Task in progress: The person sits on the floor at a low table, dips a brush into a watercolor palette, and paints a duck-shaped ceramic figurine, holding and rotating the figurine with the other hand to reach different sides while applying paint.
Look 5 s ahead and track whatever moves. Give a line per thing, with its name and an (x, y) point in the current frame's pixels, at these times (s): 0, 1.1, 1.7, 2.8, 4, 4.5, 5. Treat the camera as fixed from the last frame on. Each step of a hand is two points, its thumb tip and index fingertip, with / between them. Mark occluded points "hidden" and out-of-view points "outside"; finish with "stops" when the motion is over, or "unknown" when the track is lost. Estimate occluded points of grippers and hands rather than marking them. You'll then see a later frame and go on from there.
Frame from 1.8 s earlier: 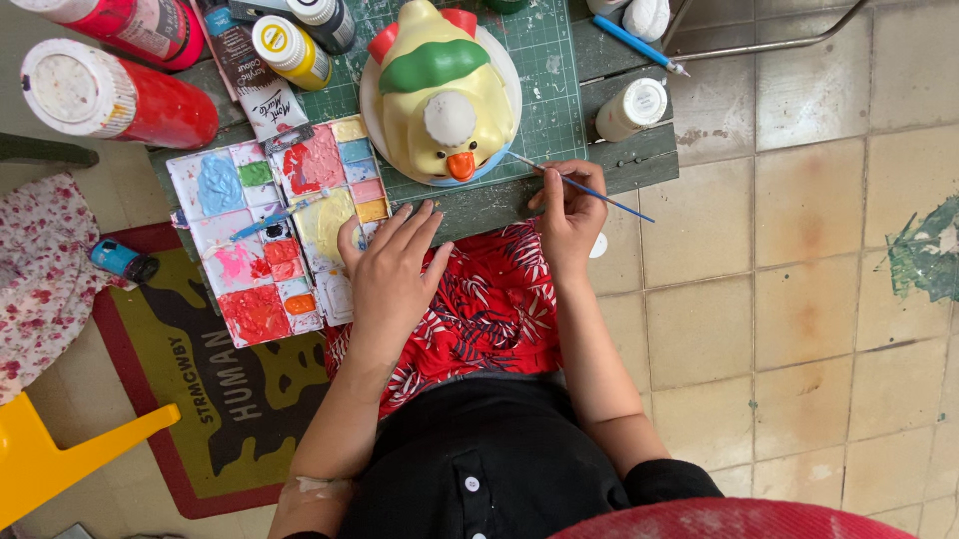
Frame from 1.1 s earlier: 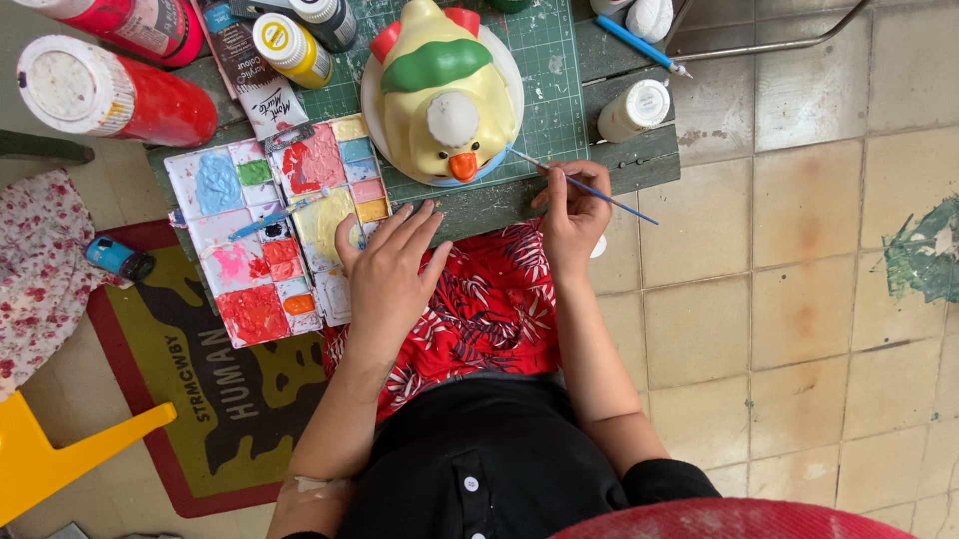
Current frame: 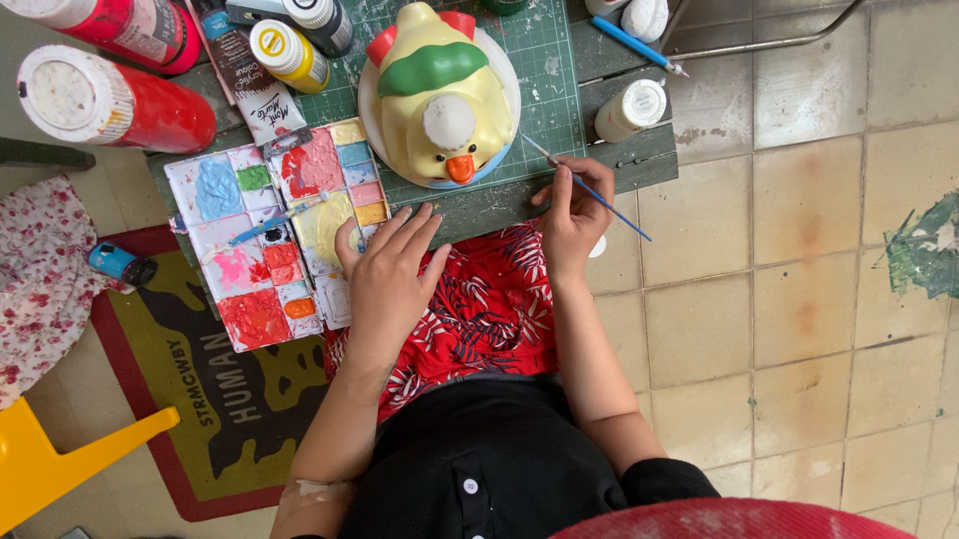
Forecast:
thin blue paintbrush: (586, 187) (572, 195) (580, 188) (588, 200) (566, 212) stops
left hand: (446, 246)/(434, 218) (443, 246)/(432, 219) (446, 252)/(432, 220) (465, 150)/(419, 100) (441, 151)/(429, 106) stops
right hand: (561, 169)/(568, 163) (544, 177)/(546, 171) (554, 174)/(556, 164) (559, 184)/(559, 177) (538, 199)/(542, 192) stops

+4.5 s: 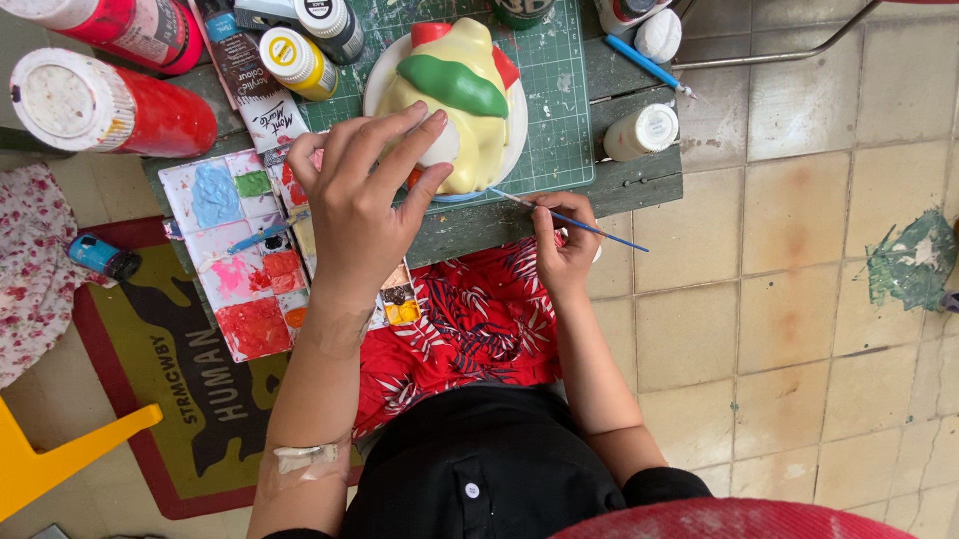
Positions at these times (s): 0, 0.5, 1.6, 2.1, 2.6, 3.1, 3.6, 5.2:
thin blue paintbrush: (569, 220) (570, 218) (581, 218) (568, 219) (568, 222) (573, 225) (625, 221) hidden
left hand: (448, 165)/(438, 121) (449, 165)/(438, 121) (452, 166)/(440, 120) (450, 165)/(439, 121) (451, 164)/(440, 120) (454, 163)/(442, 118) (326, 233)/(282, 190) (260, 286)/(252, 277)
right hand: (541, 208)/(545, 201) (539, 203)/(542, 198) (556, 200)/(562, 194) (544, 199)/(546, 188) (541, 205)/(544, 197) (545, 207)/(545, 201) (598, 202)/(604, 199) unknown

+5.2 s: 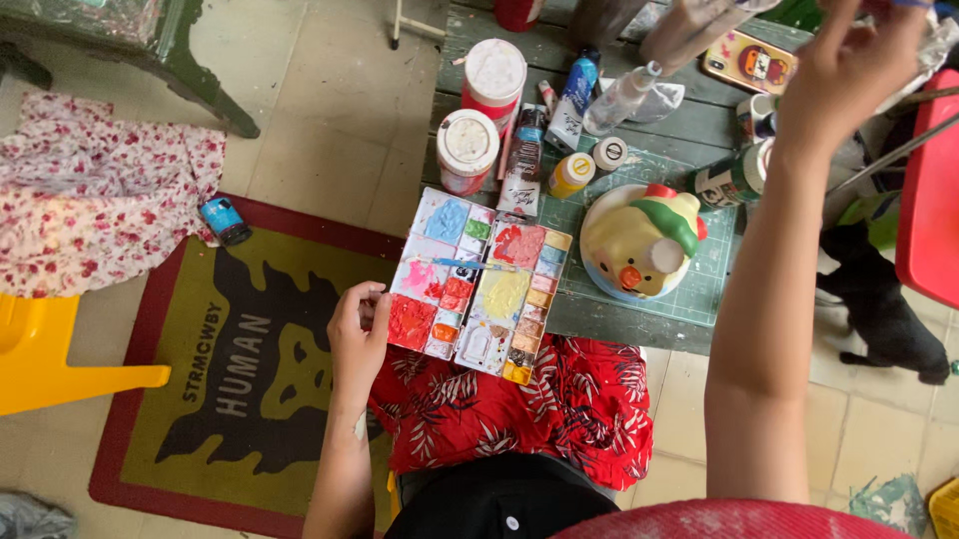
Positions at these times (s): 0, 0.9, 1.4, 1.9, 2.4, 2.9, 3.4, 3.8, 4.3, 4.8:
thin blue paintbrush: hidden (498, 249) (481, 243) (539, 281) (665, 352) (653, 354) (654, 355) (654, 352) (658, 362) (658, 350)
left hand: (386, 297)/(381, 287) (411, 295)/(398, 282) (402, 295)/(389, 279) (419, 297)/(395, 270) (564, 337)/(554, 309) (554, 329)/(551, 312) stops

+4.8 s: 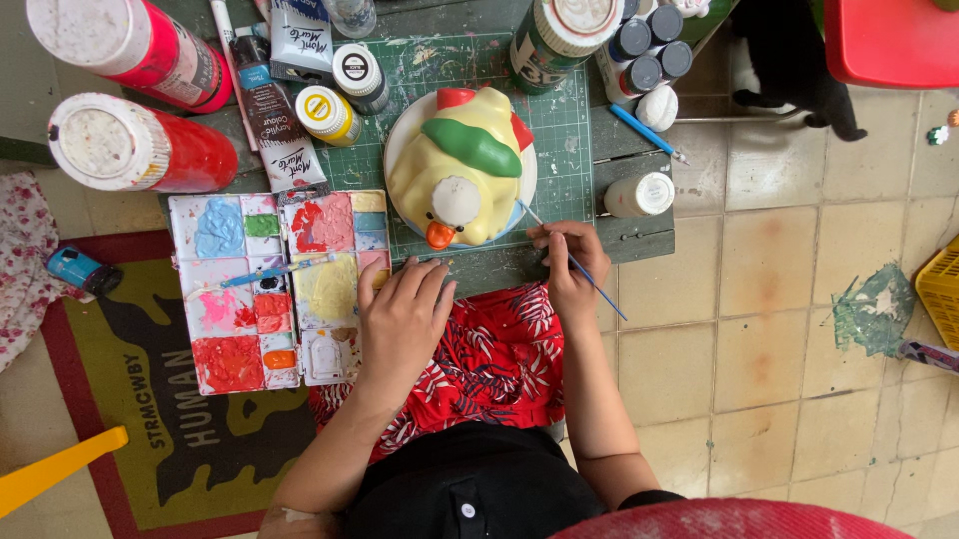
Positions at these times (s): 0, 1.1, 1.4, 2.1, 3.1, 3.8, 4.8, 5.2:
thin blue paintbrush: (572, 260) (572, 275) (570, 277) (570, 281) (566, 265) (579, 263) (572, 265) (572, 271)
right hand: (556, 231)/(551, 226) (549, 244)/(543, 244) (546, 248)/(540, 249) (545, 249)/(547, 245) (545, 240)/(542, 233) (555, 242)/(561, 230) (545, 244)/(551, 236) (540, 249)/(547, 243)

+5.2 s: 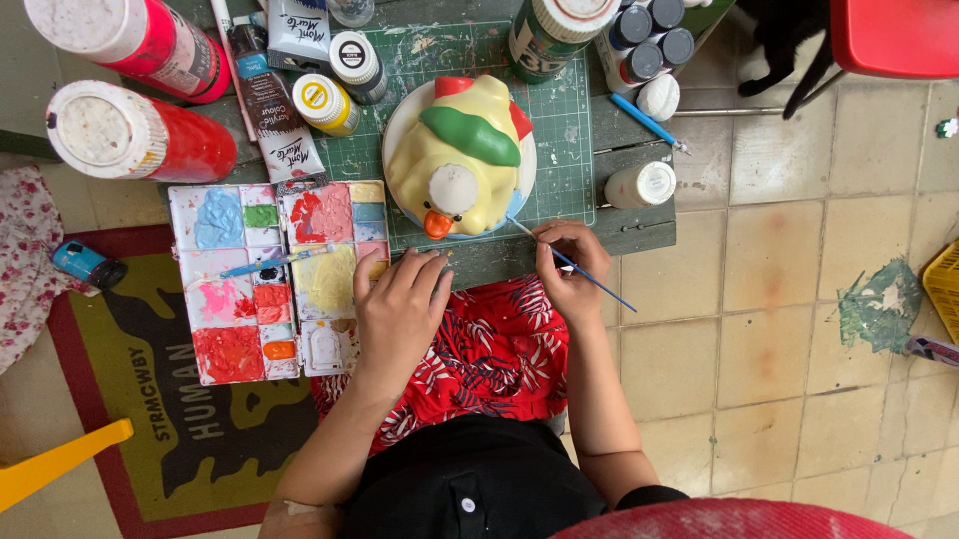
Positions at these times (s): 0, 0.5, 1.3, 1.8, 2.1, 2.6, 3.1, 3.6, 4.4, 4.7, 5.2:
yellow ceramic duck figurine: (458, 156) (458, 156) (458, 156) (458, 156) (458, 156) (464, 155) (467, 166) (470, 182) (471, 184) (459, 193) (459, 193)
thin blue paintbrush: (572, 264) (570, 266) (582, 252) (570, 224) (567, 218) (573, 226) (597, 218) (595, 217) (600, 242) (495, 257) (319, 168)
left hand: (446, 274)/(441, 260) (446, 274)/(441, 260) (446, 271)/(439, 258) (446, 259)/(440, 239) (420, 240)/(410, 216) (468, 158)/(433, 110) (468, 171)/(439, 122) (465, 178)/(448, 132) (463, 186)/(438, 125) (282, 280)/(235, 254) (265, 315)/(235, 295)
right hand: (541, 242)/(548, 236) (538, 246)/(543, 240) (556, 231)/(562, 223) (548, 193)/(552, 183) (538, 178)/(538, 168) (540, 182)/(538, 176) (576, 177)/(567, 177) (573, 175)/(561, 179) (587, 209)/(585, 204) (471, 238)/(462, 237) (272, 163)/(284, 154)

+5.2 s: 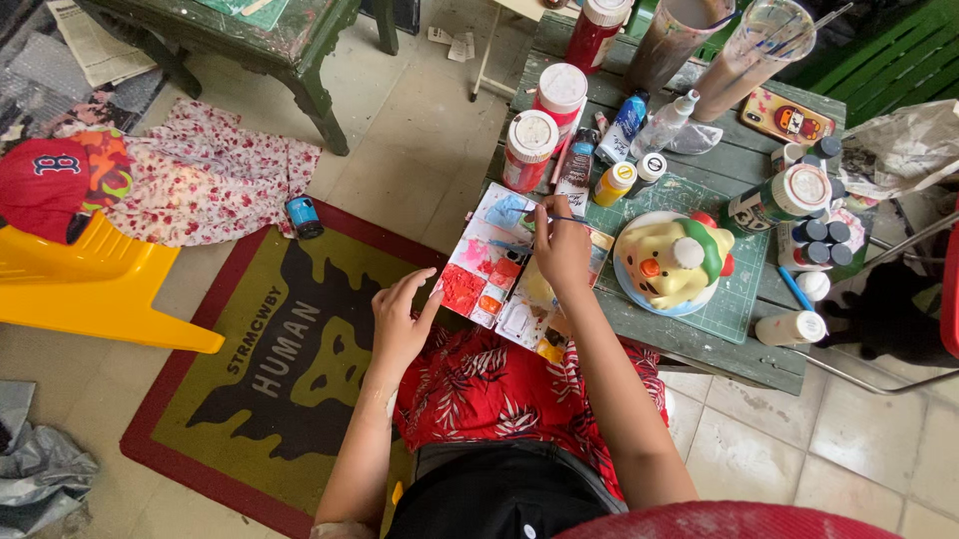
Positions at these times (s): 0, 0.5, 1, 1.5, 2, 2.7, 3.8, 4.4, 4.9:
thin blue paintbrush: (551, 217) (537, 228) (757, 399) (746, 330) (738, 335) (728, 337) (729, 336) (732, 331) (727, 328)
left hand: (441, 291)/(432, 267) (452, 295)/(441, 268) (552, 330)/(552, 303) (598, 337)/(582, 296) stops
right hand: (529, 199)/(536, 199) (526, 215)/(530, 212) (742, 371)/(737, 368) (735, 299)/(727, 295) (733, 305)/(723, 298) (717, 312)/(701, 308) (720, 312)/(704, 304) (710, 303)/(698, 304) (712, 302)/(700, 300)

